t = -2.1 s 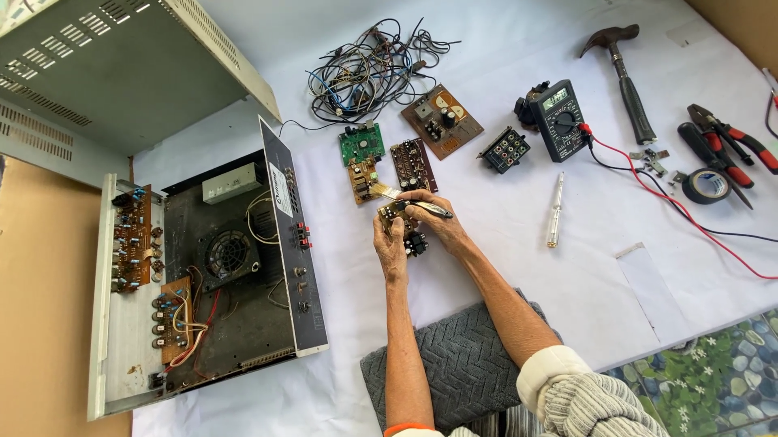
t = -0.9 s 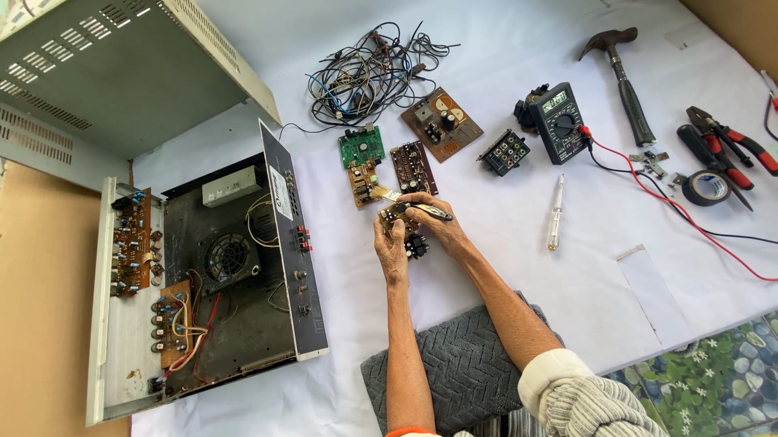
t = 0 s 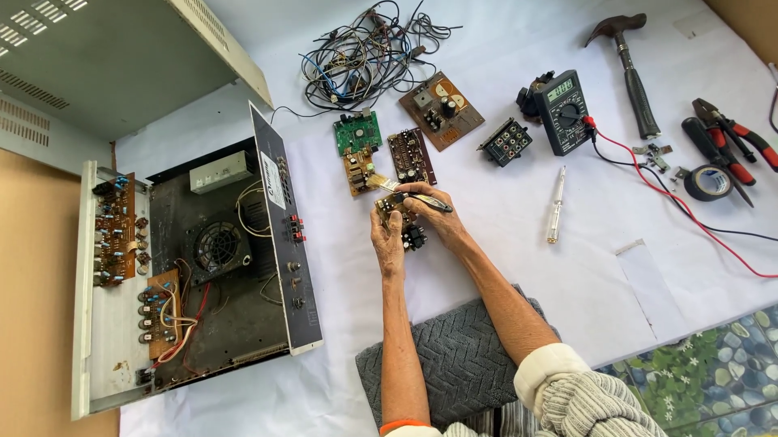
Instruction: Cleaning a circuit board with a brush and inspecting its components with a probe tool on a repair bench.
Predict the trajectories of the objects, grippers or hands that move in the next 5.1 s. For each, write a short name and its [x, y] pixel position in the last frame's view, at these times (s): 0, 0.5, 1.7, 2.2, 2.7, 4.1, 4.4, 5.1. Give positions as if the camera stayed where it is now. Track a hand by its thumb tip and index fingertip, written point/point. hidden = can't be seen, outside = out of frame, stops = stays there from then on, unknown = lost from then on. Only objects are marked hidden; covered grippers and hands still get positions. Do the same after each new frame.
small yellow circuit board with black connectors: [402, 222] [385, 224] [377, 219] stops
black-handled paintbrush: [410, 194] [425, 185] [430, 193] [421, 199] [421, 196] [427, 187] stops
left hand: [396, 208]/[396, 202] [358, 218]/[379, 207] [368, 219]/[358, 206] [358, 220]/[354, 208] stops
right hand: [400, 201]/[398, 190] [451, 173]/[415, 178] [442, 179]/[427, 190] [422, 190]/[412, 194] [419, 189]/[412, 192] [428, 179]/[425, 181] [428, 179]/[423, 183] [430, 175]/[417, 178]

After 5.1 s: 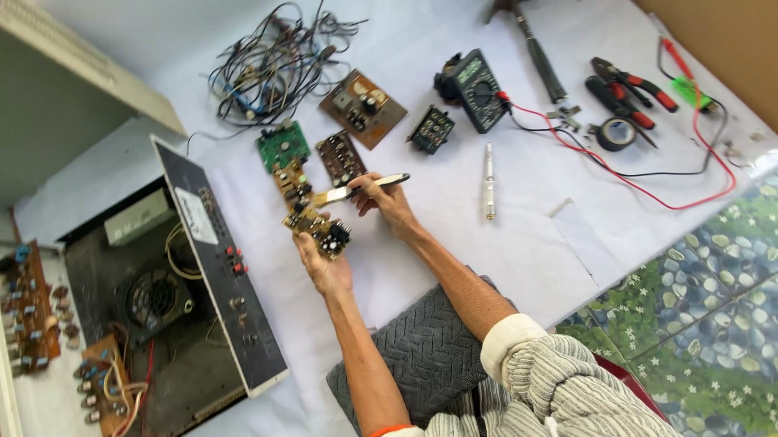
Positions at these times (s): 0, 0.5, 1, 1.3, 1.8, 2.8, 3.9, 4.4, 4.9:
left hand: [299, 236]/[296, 221] [312, 234]/[297, 220] [309, 233]/[288, 225] [312, 227]/[290, 224] [315, 230]/[302, 220] [308, 231]/[291, 218] [301, 225]/[297, 213] [308, 233]/[301, 217] [307, 226]/[301, 212]
right hand: [360, 177]/[350, 182] [361, 178]/[350, 181] [367, 176]/[352, 183] [357, 186]/[346, 192] [351, 190]/[345, 197] [359, 181]/[350, 188] [359, 184]/[350, 189] [364, 183]/[358, 191] [366, 179]/[360, 187]

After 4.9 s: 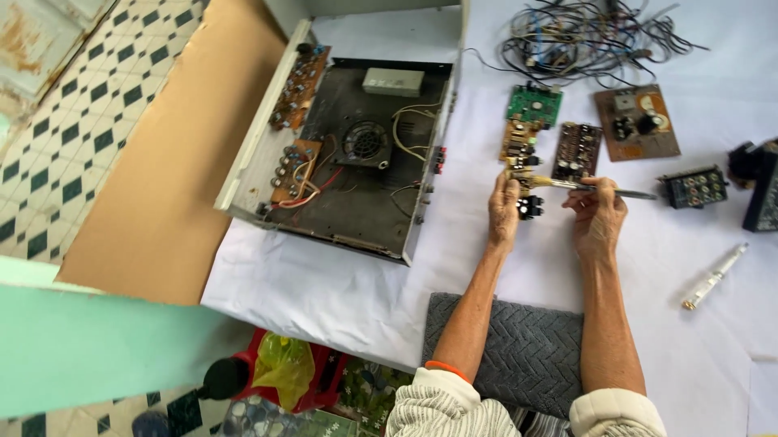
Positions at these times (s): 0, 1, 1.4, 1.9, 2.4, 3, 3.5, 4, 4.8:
small yellow circuit board with black connectors: [523, 188] [532, 182] [529, 189] [524, 179] [524, 180] [540, 177] [537, 176] [534, 175] [544, 182]
black-handled paintbrush: [583, 187] [600, 184] [608, 189] [599, 181] [588, 180] [598, 177] [598, 178] [597, 177] [605, 181]
left hand: [511, 176]/[513, 162] [519, 177]/[519, 156] [513, 179]/[523, 167] [508, 173]/[516, 163] [510, 174]/[516, 163] [532, 176]/[533, 161] [524, 177]/[526, 160] [521, 177]/[520, 159] [535, 182]/[536, 163]
right hand: [600, 178]/[585, 181] [616, 174]/[597, 178] [621, 181]/[604, 181] [620, 174]/[596, 172] [593, 169]/[579, 168] [604, 169]/[586, 167] [602, 170]/[587, 168] [602, 172]/[587, 167] [616, 174]/[593, 174]

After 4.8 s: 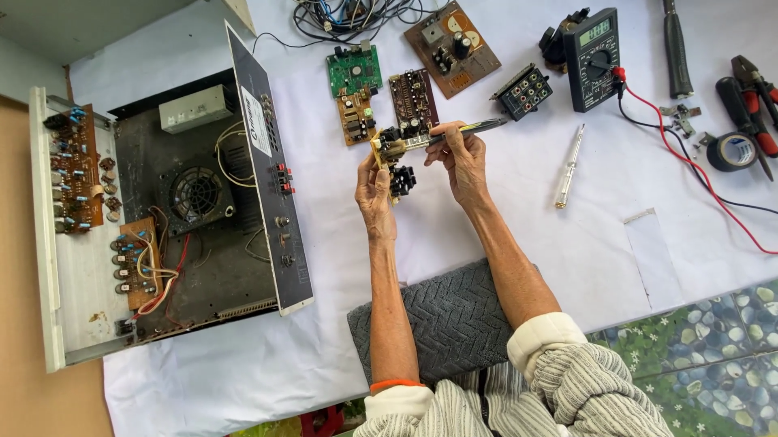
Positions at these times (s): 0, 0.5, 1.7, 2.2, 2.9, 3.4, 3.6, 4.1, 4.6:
small yellow circuit board with black connectors: [391, 164] [370, 164] [373, 168] [383, 170] [394, 169] [393, 170] [392, 172] [391, 170] [381, 169]
black-handled paintbrush: [445, 135] [455, 130] [433, 135] [420, 150] [420, 158] [417, 161] [415, 161] [416, 159] [418, 154]
left hand: [383, 169]/[375, 148] [356, 174]/[355, 154] [355, 175]/[358, 161] [365, 170]/[369, 157] [378, 167]/[376, 149] [388, 163]/[378, 151] [387, 163]/[377, 151] [385, 161]/[377, 150] [368, 163]/[365, 152]
right hand: [450, 126]/[432, 132] [461, 120]/[443, 124] [433, 133]/[424, 127] [403, 152]/[400, 142] [396, 158]/[399, 155] [390, 162]/[394, 157] [392, 161]/[397, 156] [393, 161]/[397, 156] [400, 152]/[399, 145]

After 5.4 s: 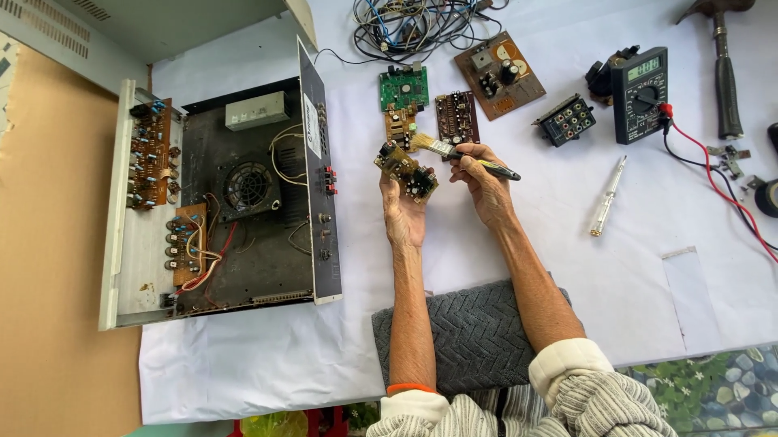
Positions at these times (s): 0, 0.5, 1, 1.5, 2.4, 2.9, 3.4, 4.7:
small yellow circuit board with black connectors: [406, 174] [409, 169] [412, 168] [415, 167] [424, 165] [415, 169] [414, 172] [422, 167]
black-handled paintbrush: [464, 157] [472, 156] [473, 157] [477, 157] [480, 159] [493, 155] [473, 158] [474, 154]
left hand: [393, 179]/[388, 163] [407, 180]/[390, 162] [412, 182]/[393, 161] [422, 187]/[396, 159] [432, 189]/[405, 156] [422, 188]/[395, 160] [416, 186]/[396, 161] [415, 180]/[402, 157]
right hand: [463, 157]/[460, 148] [476, 150]/[466, 150] [478, 150]/[467, 150] [480, 149]/[468, 150] [470, 151]/[466, 156] [495, 145]/[484, 149] [475, 149]/[464, 149] [478, 149]/[466, 147]

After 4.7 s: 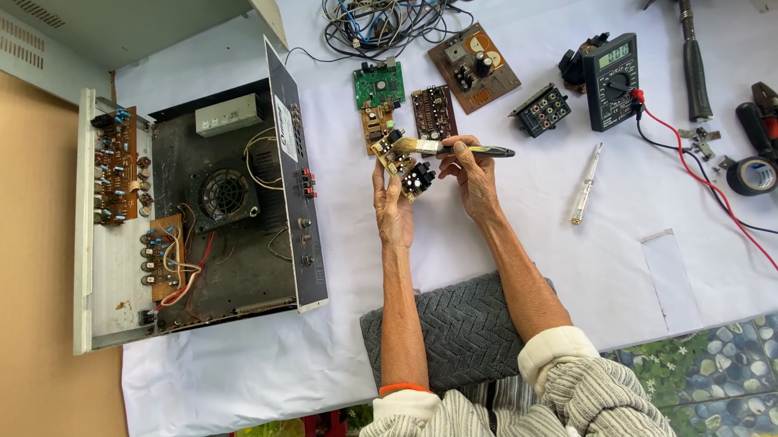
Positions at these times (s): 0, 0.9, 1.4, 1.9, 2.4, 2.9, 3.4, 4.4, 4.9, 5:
right hand: [457, 143]/[445, 142] [469, 140]/[450, 144] [460, 142]/[442, 146] [456, 143]/[442, 147] [455, 141]/[444, 145] [453, 140]/[445, 143] [474, 139]/[456, 145] [451, 146]/[442, 153] [452, 146]/[445, 152] [460, 141]/[450, 148]

